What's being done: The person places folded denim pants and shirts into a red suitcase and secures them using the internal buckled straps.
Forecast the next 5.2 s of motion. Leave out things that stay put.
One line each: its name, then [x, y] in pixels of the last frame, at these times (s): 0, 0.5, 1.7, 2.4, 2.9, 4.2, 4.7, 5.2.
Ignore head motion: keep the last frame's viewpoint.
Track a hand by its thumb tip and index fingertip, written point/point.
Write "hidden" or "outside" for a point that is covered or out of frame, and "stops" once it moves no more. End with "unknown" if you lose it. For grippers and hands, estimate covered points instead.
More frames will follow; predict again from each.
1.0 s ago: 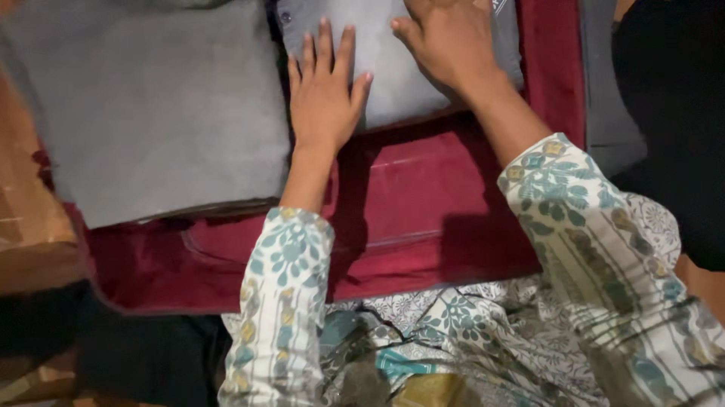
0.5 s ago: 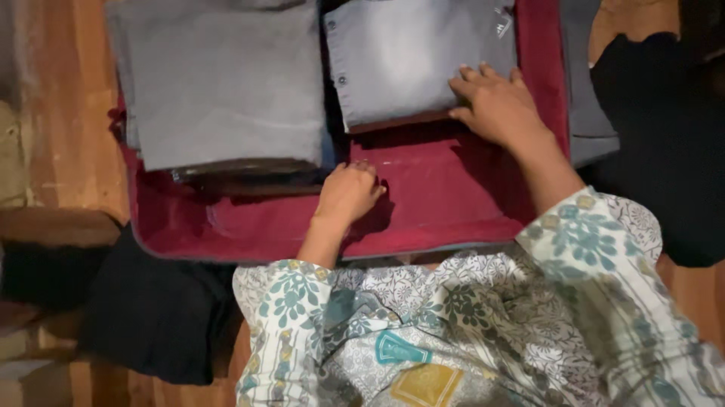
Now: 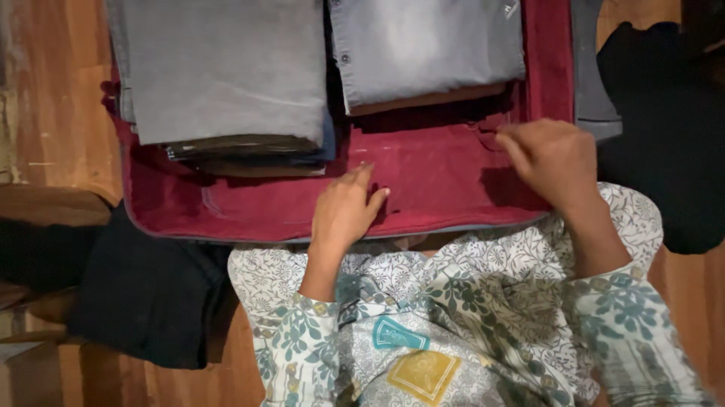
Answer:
folded black garment: [668, 136] [668, 136] [668, 136] [668, 136] [668, 136] [668, 136] [668, 136] outside
left hand: [388, 188]/[371, 164] [384, 213]/[368, 214] [390, 205]/[377, 192] [393, 205]/[377, 188] [387, 205]/[371, 186] [453, 188]/[438, 171] [489, 183]/[472, 173] [484, 181]/[470, 168]
right hand: [501, 141]/[508, 137] [534, 120]/[533, 117] [500, 147]/[523, 144] [506, 153]/[529, 149] [500, 152]/[520, 149] [503, 131]/[514, 128] [597, 104]/[599, 98] [606, 162]/[650, 108]

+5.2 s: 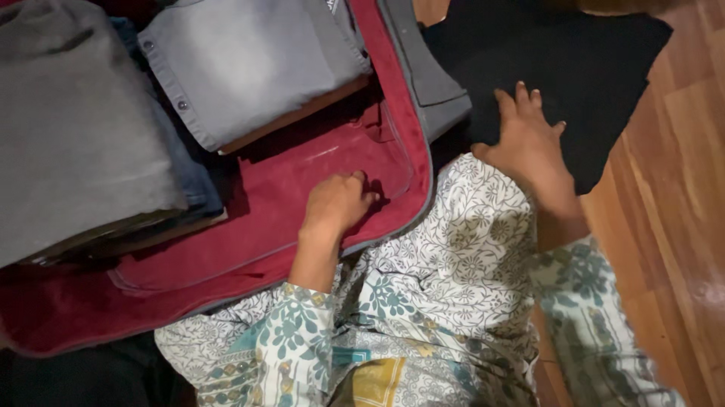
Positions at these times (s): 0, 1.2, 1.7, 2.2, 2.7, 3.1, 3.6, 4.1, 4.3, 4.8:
folded black garment: [555, 79] [607, 108] [301, 191] [187, 291] [75, 227] [183, 188] [261, 179] [269, 179] [254, 178] [230, 174]
left hand: [374, 196]/[359, 185] [369, 170]/[354, 165] [310, 170]/[342, 153] [239, 195]/[264, 171] [166, 189]/[184, 163] [180, 181]/[179, 150] [246, 202]/[244, 178] [256, 203]/[251, 186] [240, 190]/[250, 178] [231, 188]/[220, 159]
right hand: [477, 151]/[501, 91] [577, 125]/[617, 86] [362, 270]/[323, 232] [391, 168]/[393, 136] [274, 120]/[286, 51] [293, 130]/[294, 73] [342, 164]/[348, 123] [349, 167]/[347, 126] [341, 160]/[336, 131] [340, 133]/[332, 118]

